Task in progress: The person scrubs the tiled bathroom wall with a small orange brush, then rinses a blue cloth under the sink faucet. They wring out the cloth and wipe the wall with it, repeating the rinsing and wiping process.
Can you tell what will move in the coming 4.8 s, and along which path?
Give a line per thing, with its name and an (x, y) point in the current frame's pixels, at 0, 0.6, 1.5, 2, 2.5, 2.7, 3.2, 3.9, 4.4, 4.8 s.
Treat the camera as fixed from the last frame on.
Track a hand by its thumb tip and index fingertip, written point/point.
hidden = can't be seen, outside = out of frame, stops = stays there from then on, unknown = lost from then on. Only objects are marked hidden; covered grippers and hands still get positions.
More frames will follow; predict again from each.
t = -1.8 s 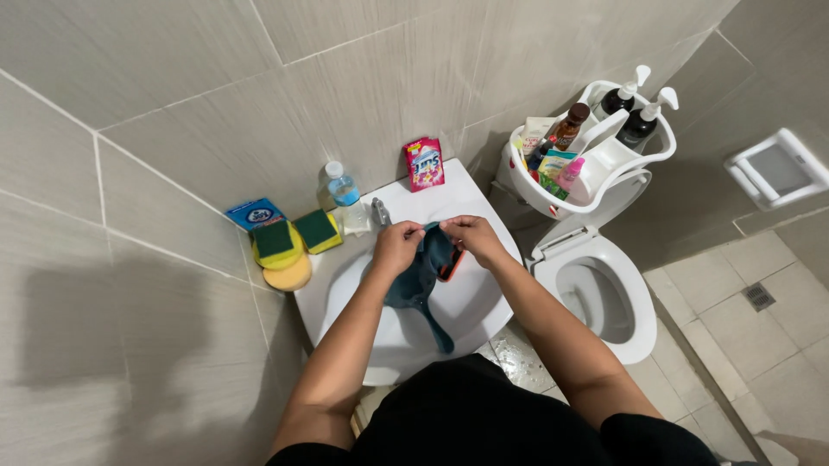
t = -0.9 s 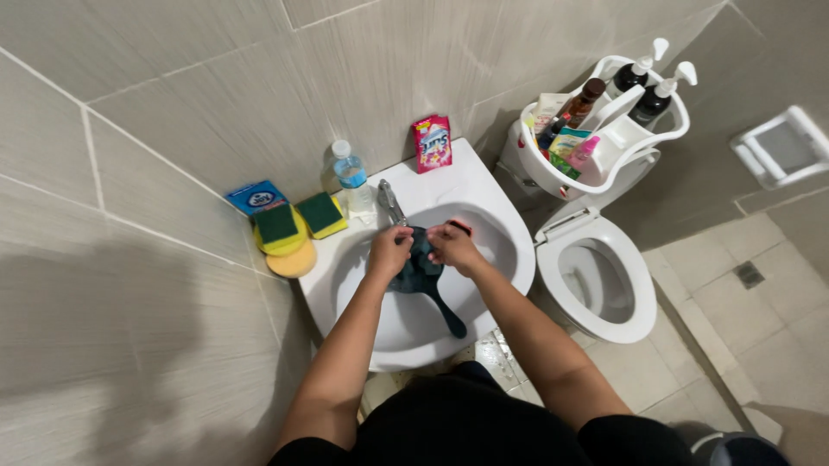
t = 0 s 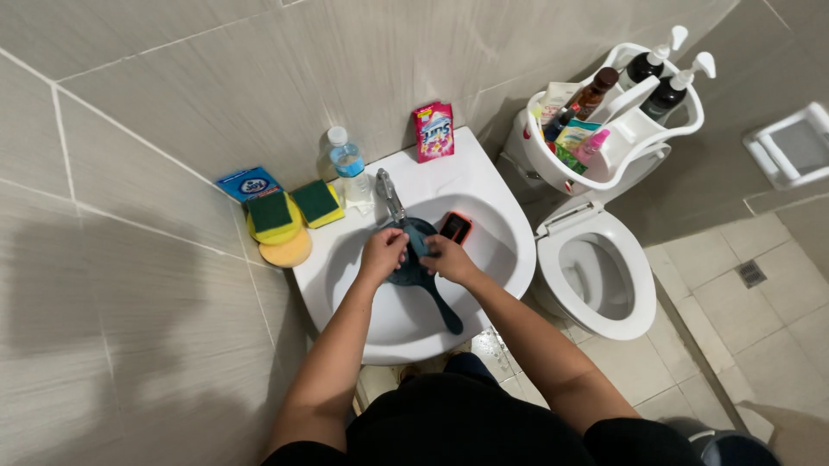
blue cloth: (414, 243) (417, 248) (400, 244) (416, 239) (418, 236) (420, 242) (419, 228) (435, 207) (454, 187) (465, 181)
left hand: (407, 237)/(405, 235) (404, 236)/(408, 232) (397, 219)/(401, 217) (404, 222)/(409, 221) (413, 226)/(416, 219) (417, 223)/(420, 220) (411, 216)/(411, 213) (424, 207)/(424, 205) (445, 187)/(444, 176) (459, 194)/(463, 181)
right hand: (421, 260)/(424, 243) (432, 246)/(432, 238) (414, 218)/(407, 201) (427, 229)/(426, 221) (430, 225)/(420, 221) (424, 235)/(416, 234) (427, 202)/(426, 185) (478, 166)/(474, 143) (472, 183)/(469, 171) (475, 170)/(480, 159)

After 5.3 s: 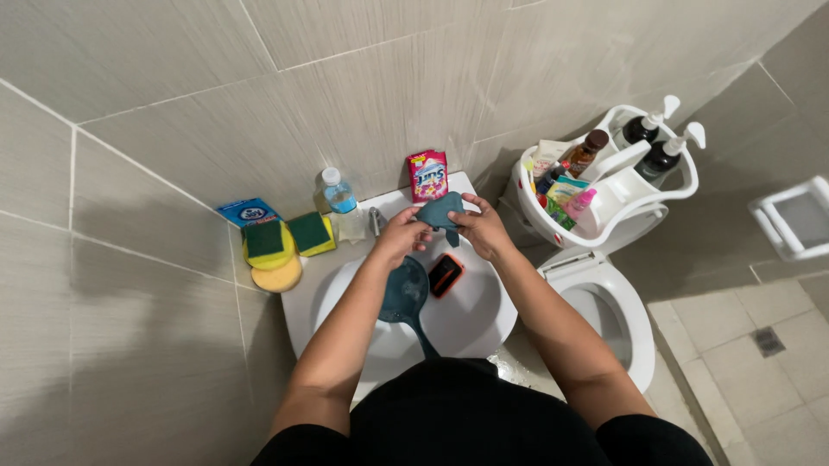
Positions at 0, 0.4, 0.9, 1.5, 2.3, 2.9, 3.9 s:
blue cloth: (442, 214) (443, 217) (429, 223) (438, 219) (438, 219) (432, 199) (340, 275)
left hand: (429, 226)/(430, 212) (424, 232)/(425, 220) (402, 244)/(403, 244) (375, 255)/(375, 253) (408, 237)/(409, 237) (416, 209)/(418, 207) (330, 235)/(332, 232)
right hand: (447, 215)/(463, 197) (450, 216)/(465, 202) (444, 224)/(453, 204) (387, 252)/(388, 248) (439, 236)/(446, 226) (436, 202)/(459, 193) (341, 272)/(347, 261)

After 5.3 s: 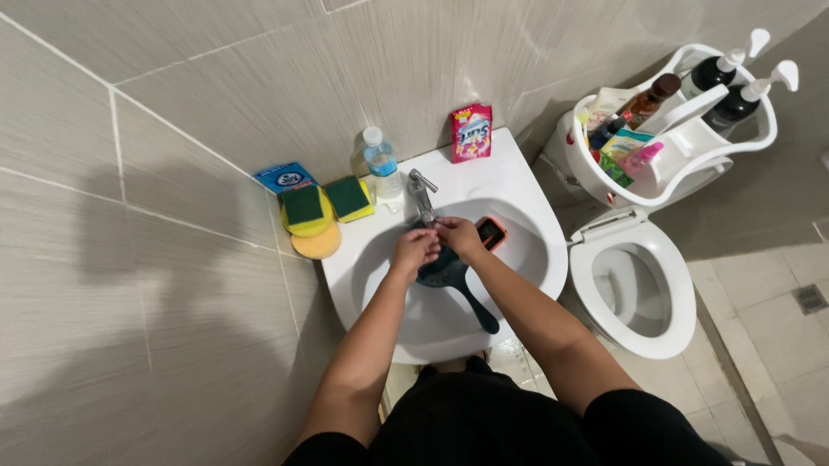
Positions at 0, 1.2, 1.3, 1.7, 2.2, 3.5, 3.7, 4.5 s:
left hand: (434, 234)/(435, 231) (431, 239)/(426, 237) (432, 240)/(426, 238) (429, 231)/(425, 229) (431, 232)/(426, 224) (446, 219)/(446, 216) (443, 253)/(436, 234) (453, 230)/(448, 233)
right hand: (433, 224)/(434, 221) (433, 235)/(434, 228) (435, 235)/(435, 230) (438, 227)/(438, 227) (445, 223)/(447, 218) (448, 232)/(449, 219) (446, 228)/(447, 213) (452, 225)/(447, 227)

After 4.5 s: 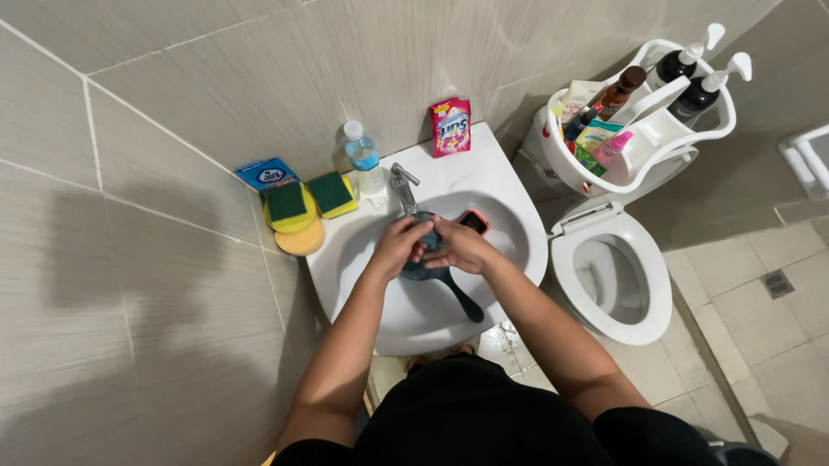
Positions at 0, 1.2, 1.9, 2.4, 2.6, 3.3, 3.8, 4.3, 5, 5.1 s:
blue cloth: (427, 241) (424, 237) (429, 246) (424, 243) (422, 237) (427, 242) (412, 242) (431, 195) (450, 190) (451, 186)
left hand: (432, 222)/(428, 226) (430, 225)/(414, 220) (420, 237)/(420, 232) (420, 233)/(419, 233) (436, 238)/(422, 232) (418, 229)/(411, 230) (417, 230)/(411, 229) (432, 188)/(425, 186) (444, 186)/(447, 161) (448, 186)/(447, 159)
right hand: (430, 217)/(426, 220) (434, 211)/(433, 209) (435, 218)/(436, 219) (423, 212)/(432, 221) (421, 207)/(425, 219) (435, 206)/(429, 195) (422, 208)/(404, 193) (447, 176)/(439, 183) (459, 174)/(454, 158) (462, 168)/(458, 160)

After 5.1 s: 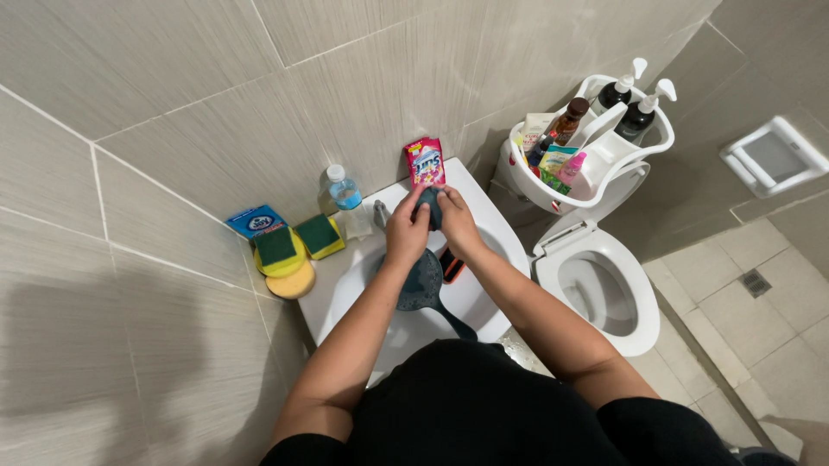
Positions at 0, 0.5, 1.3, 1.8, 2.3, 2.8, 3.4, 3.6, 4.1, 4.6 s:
blue cloth: (429, 207) (437, 207) (443, 194) (459, 180) (453, 205) (473, 189) (461, 204) (461, 208) (466, 220) (464, 199)
left hand: (426, 207)/(422, 183) (443, 197)/(440, 185) (435, 190)/(430, 177) (448, 176)/(438, 181) (448, 174)/(464, 164) (440, 161)/(444, 160) (441, 147)/(445, 147) (452, 157)/(452, 150) (484, 181)/(474, 148) (458, 162)/(472, 149)
right hand: (437, 190)/(433, 184) (447, 186)/(438, 188) (438, 194)/(447, 162) (456, 178)/(460, 151) (473, 150)/(466, 140) (522, 143)/(516, 130) (504, 160)/(502, 148) (492, 163)/(485, 153) (494, 170)/(479, 140) (475, 164)/(472, 144)

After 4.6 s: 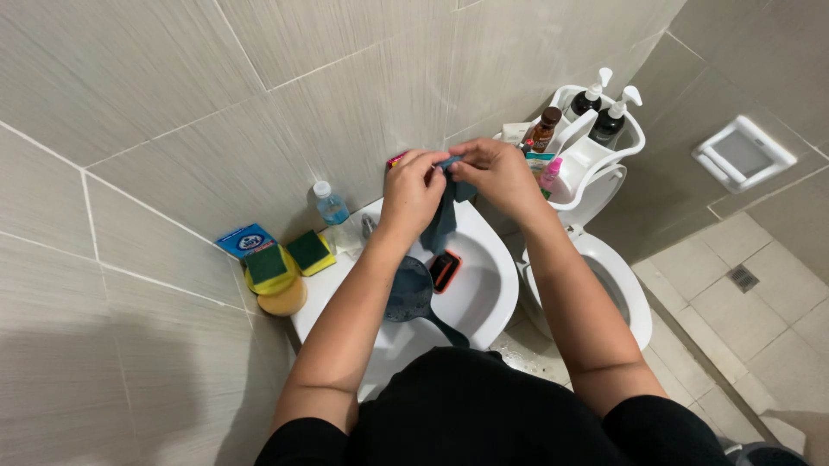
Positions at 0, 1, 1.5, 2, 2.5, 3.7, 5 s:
blue cloth: (446, 205) (435, 214) (445, 216) (427, 217) (435, 216) (428, 203) (435, 209)
left hand: (437, 169)/(448, 156) (414, 168)/(433, 162) (434, 184)/(433, 176) (432, 192)/(429, 179) (425, 180)/(424, 173) (403, 177)/(406, 170) (414, 180)/(410, 163)
right hand: (453, 170)/(449, 152) (442, 181)/(439, 172) (452, 184)/(446, 176) (450, 192)/(456, 178) (454, 193)/(447, 190) (464, 176)/(468, 168) (439, 180)/(439, 156)

